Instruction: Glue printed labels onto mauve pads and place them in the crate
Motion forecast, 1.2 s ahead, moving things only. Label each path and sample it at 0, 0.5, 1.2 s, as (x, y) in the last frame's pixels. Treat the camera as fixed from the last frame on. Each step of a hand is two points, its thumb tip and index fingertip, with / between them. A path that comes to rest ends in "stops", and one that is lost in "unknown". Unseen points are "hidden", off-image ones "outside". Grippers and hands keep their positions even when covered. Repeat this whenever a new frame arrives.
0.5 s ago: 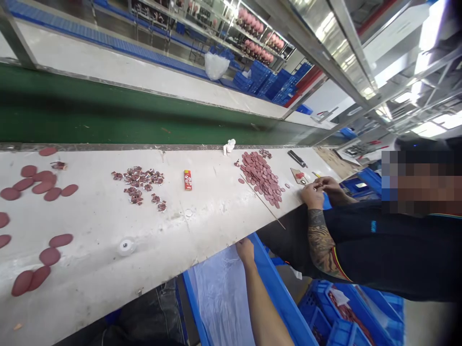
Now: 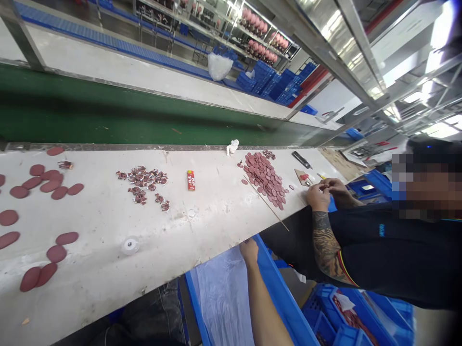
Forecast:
right hand: (241, 234)/(243, 233) (200, 252)/(193, 255) (138, 229)/(108, 241)

